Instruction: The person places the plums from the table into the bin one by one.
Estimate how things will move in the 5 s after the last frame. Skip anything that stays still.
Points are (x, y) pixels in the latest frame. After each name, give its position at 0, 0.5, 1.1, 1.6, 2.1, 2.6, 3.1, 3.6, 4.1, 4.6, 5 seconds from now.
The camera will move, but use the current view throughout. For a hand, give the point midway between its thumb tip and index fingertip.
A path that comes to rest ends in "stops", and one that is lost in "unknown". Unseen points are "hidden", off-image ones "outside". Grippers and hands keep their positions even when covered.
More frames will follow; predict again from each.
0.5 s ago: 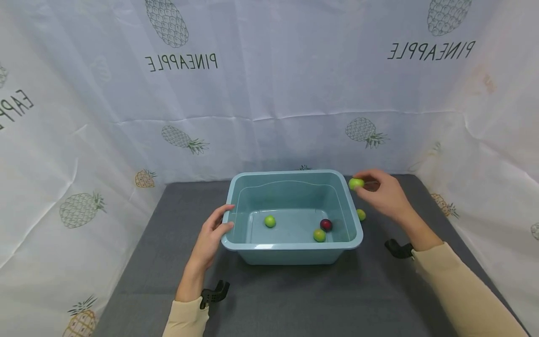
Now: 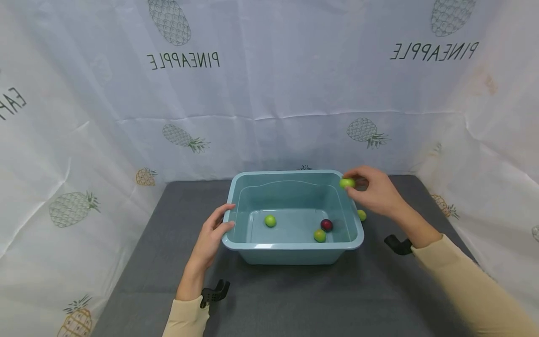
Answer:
green plum: (347, 183) (336, 180) (315, 184) (300, 182) (288, 185) (283, 192) hidden hidden hidden (318, 210) (318, 210)
right hand: (347, 184) (335, 182) (312, 188) (295, 188) (283, 191) (282, 195) (279, 199) (276, 208) (274, 212) (274, 207) (276, 196)

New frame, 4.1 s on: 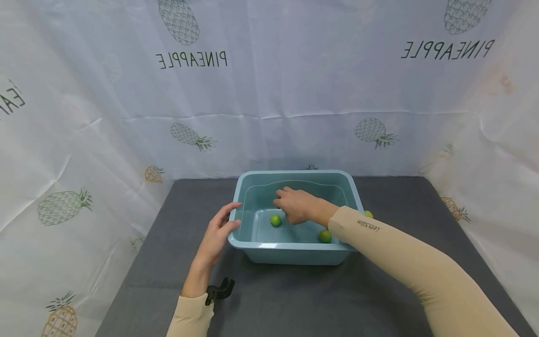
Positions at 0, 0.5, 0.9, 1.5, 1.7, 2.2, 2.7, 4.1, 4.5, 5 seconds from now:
right hand: (280, 212) (280, 206) (282, 196) (285, 190) (291, 188) (324, 180) (355, 174) (370, 212) (370, 215) (374, 210)

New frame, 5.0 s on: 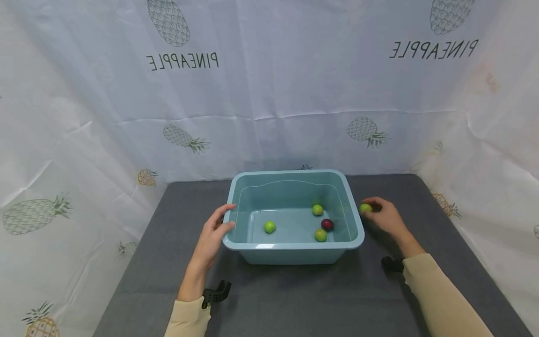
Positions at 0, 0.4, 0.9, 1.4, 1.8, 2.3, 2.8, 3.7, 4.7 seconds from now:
green plum: (365, 209) (364, 200) (363, 197) (363, 194) (360, 193) (353, 186) (342, 178) (310, 168) (287, 189)
right hand: (366, 208) (365, 199) (364, 196) (364, 195) (361, 193) (352, 186) (340, 179) (305, 173) (285, 193)

